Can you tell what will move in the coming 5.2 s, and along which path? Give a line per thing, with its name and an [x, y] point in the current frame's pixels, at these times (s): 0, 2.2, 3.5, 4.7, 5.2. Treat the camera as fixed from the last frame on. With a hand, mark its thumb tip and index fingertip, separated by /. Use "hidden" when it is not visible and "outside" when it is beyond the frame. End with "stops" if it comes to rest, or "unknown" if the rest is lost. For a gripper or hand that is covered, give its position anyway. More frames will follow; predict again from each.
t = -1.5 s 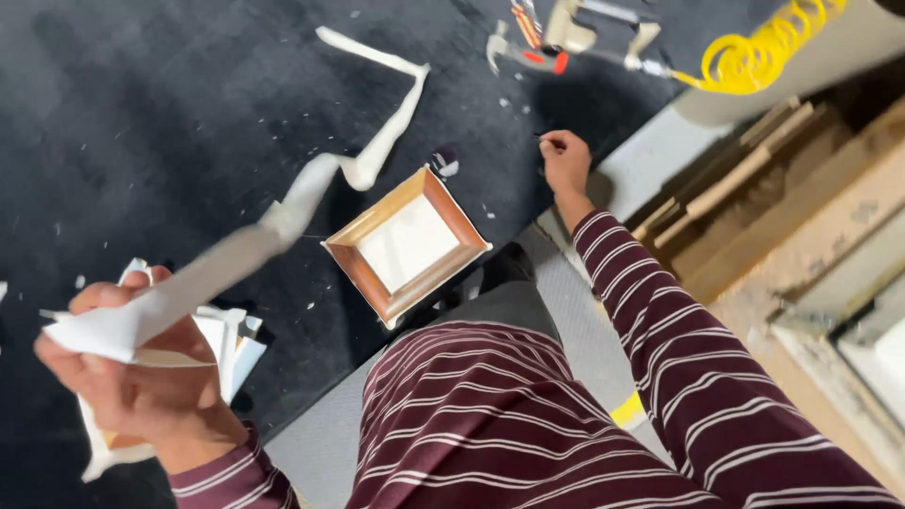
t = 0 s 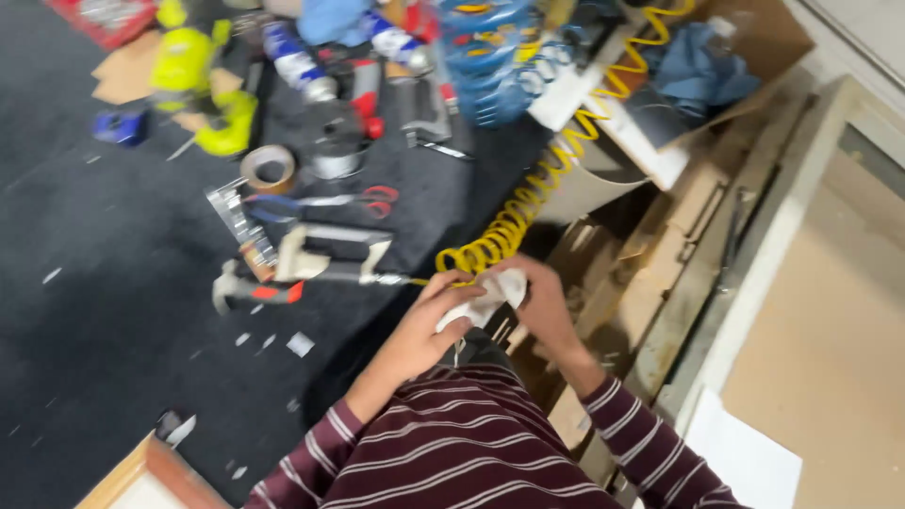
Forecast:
small trimmed canvas on wooden frame: [149, 489] outside outside outside outside
left hand: [468, 319]/[484, 293] outside outside outside outside
right hand: [493, 284]/[485, 268] [313, 434]/[289, 417] outside outside outside

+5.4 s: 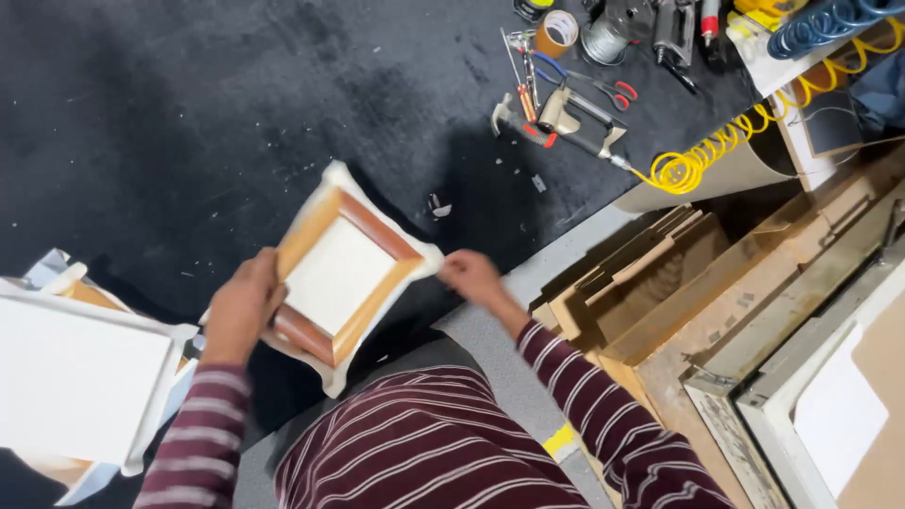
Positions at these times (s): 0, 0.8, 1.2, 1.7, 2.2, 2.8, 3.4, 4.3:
small wood-framed canvas with loose fabric edges: [339, 276] [351, 269] [370, 264] [375, 257] [366, 261] stops
small razor blade: hidden [514, 180] [483, 269] [440, 276] [438, 279] stops
left hand: [280, 288]/[270, 252] [421, 297]/[424, 291] [444, 284]/[439, 281] [430, 283]/[425, 285] [422, 281]/[426, 286] [431, 284]/[422, 291] stops
right hand: [439, 272]/[440, 267] [514, 188]/[523, 182] [481, 270]/[482, 255] [447, 273]/[444, 260] [433, 285]/[441, 279] [435, 285]/[436, 280] stops

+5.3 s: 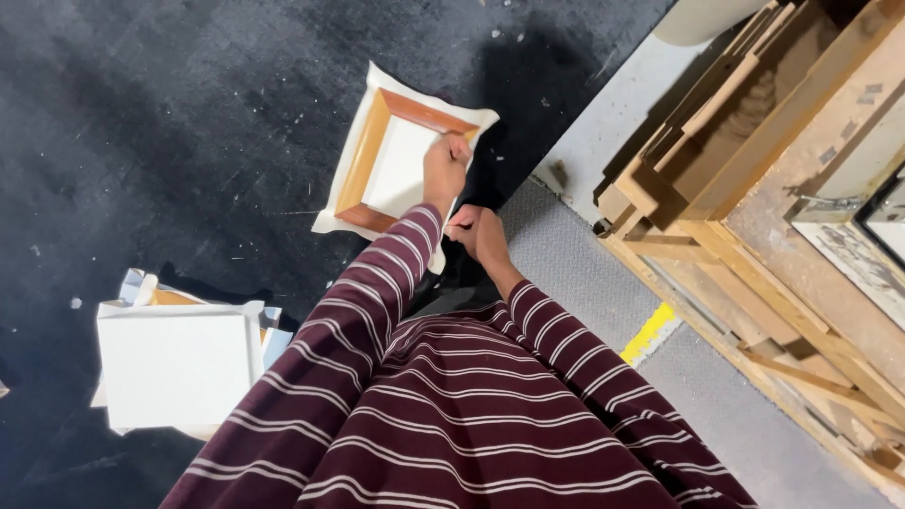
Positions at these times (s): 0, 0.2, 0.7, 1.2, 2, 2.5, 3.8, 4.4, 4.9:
small wood-framed canvas with loose fabric edges: [403, 165] [400, 152] [398, 153] [397, 149] [389, 188] [392, 188] [392, 194] [390, 194] [419, 223]
small razor blade: [447, 228] [441, 229] [434, 226] [445, 232] [488, 227] [490, 231] [466, 249] [466, 237] [488, 190]
left hand: [465, 150]/[466, 155] [457, 132]/[456, 136] [420, 117]/[419, 122] [402, 230]/[408, 201] [465, 199]/[455, 208] [474, 185]/[461, 196] [446, 167]/[471, 138] [451, 218]/[466, 191] [458, 184]/[452, 154]
right hand: [431, 231]/[457, 221] [436, 229]/[445, 232] [431, 236]/[432, 232] [441, 234]/[440, 225] [480, 227]/[475, 218] [488, 235]/[483, 227] [457, 249]/[460, 249] [464, 242]/[460, 235] [488, 191]/[483, 182]

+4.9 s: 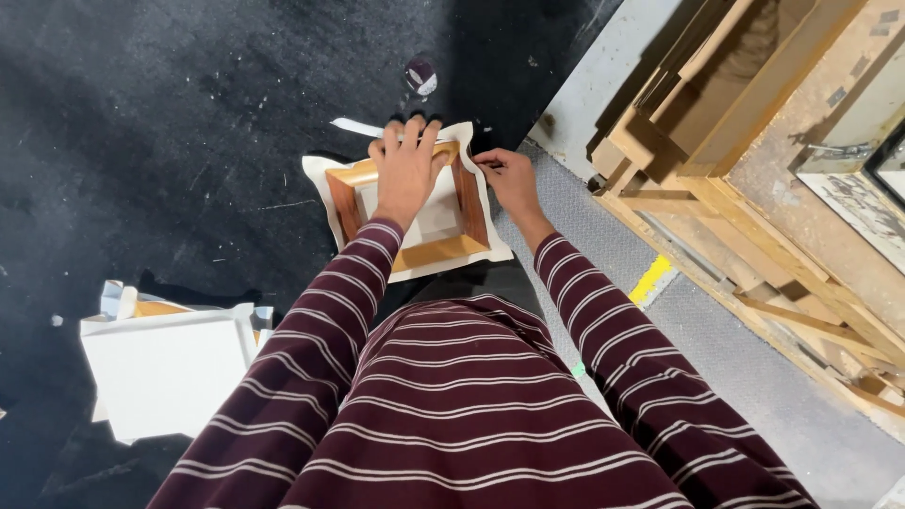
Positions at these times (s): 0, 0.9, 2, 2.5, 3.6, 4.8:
small wood-framed canvas with loose fabric edges: [407, 205] [399, 222] [396, 218] [395, 219] [390, 210] [387, 213]
small razor blade: [478, 163] [472, 193] [469, 201] [469, 209] [481, 240] [487, 223]
left hand: [445, 159]/[436, 126] [456, 211]/[460, 196] [470, 176]/[459, 170] [471, 175]/[457, 171] [454, 145]/[444, 145] [418, 120]/[406, 125]
right hand: [478, 164]/[472, 154] [474, 192]/[468, 181] [478, 203]/[471, 194] [479, 213]/[474, 205] [482, 239]/[479, 237] [486, 223]/[487, 226]

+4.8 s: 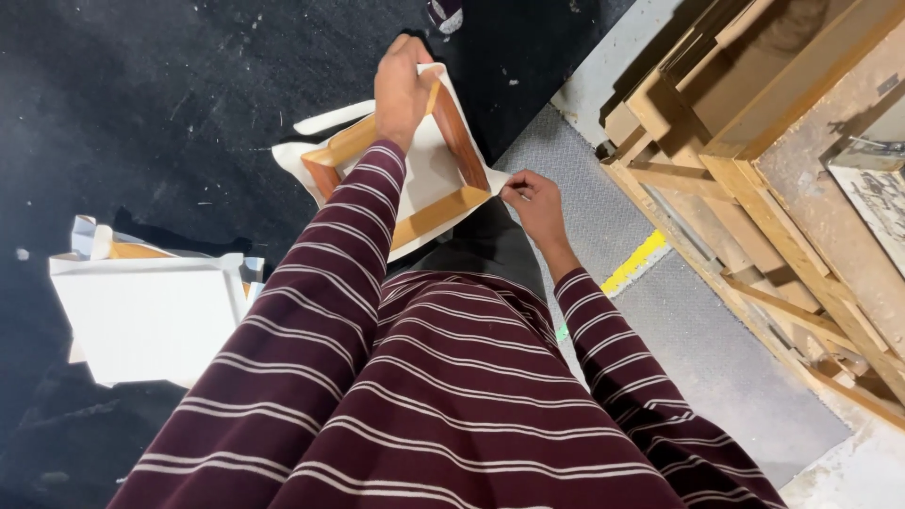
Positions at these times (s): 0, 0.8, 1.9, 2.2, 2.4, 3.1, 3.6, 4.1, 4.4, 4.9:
small wood-framed canvas with loose fabric edges: [396, 170] [395, 170] [395, 165] [394, 163] [394, 162] [395, 156] [392, 144] [383, 144] [378, 145] [373, 150]
small razor blade: [503, 191] [507, 163] [496, 165] [493, 161] [489, 160] [456, 194] [449, 199] [457, 207] [456, 210] [455, 217]
left hand: [439, 65]/[425, 71] [498, 152]/[501, 149] [506, 151]/[503, 145] [502, 146]/[504, 145] [503, 147]/[507, 144] [487, 114]/[495, 119] [465, 64]/[459, 61] [431, 28]/[420, 34] [411, 27]/[403, 30] [399, 21]/[392, 26]
right hand: [502, 190]/[503, 193] [502, 155]/[502, 156] [502, 158]/[503, 157] [499, 160]/[501, 164] [491, 164]/[494, 166] [462, 194]/[463, 196] [455, 200]/[455, 202] [458, 209]/[457, 206] [456, 216]/[457, 213] [452, 221]/[453, 221]

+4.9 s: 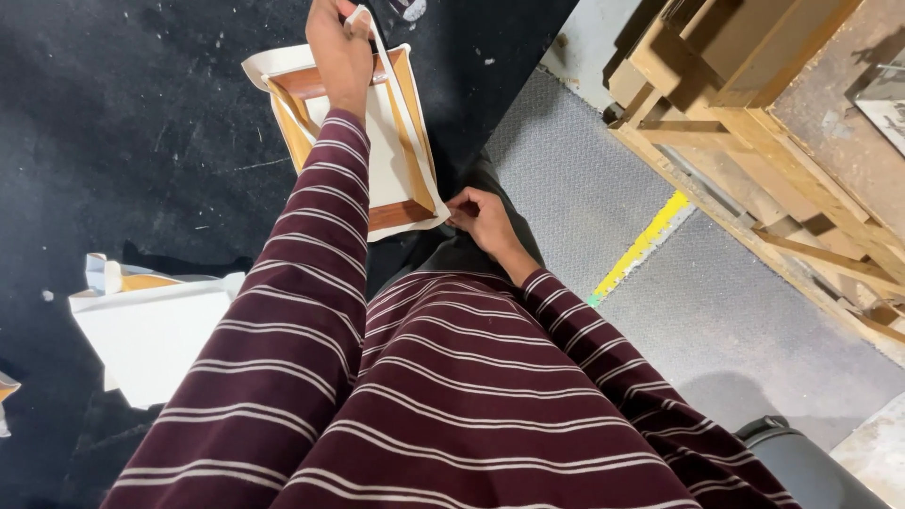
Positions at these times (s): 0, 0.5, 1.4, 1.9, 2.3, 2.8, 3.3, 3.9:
small wood-framed canvas with loose fabric edges: [353, 150] [353, 148] [388, 176] [388, 175] stops
small razor blade: [447, 208] [455, 202] [496, 139] [492, 136] [491, 139] [488, 146] [490, 151] [481, 165]
left hand: [360, 11]/[352, 18] [376, 81]/[349, 25] [498, 138]/[494, 135] [492, 128]/[485, 129] stops
right hand: [445, 212]/[446, 212] [448, 201]/[447, 203] [486, 135]/[482, 131] [486, 137]/[485, 134] [487, 142]/[488, 140] [487, 146]/[490, 146] [482, 144]/[483, 148] [480, 167]/[480, 166]

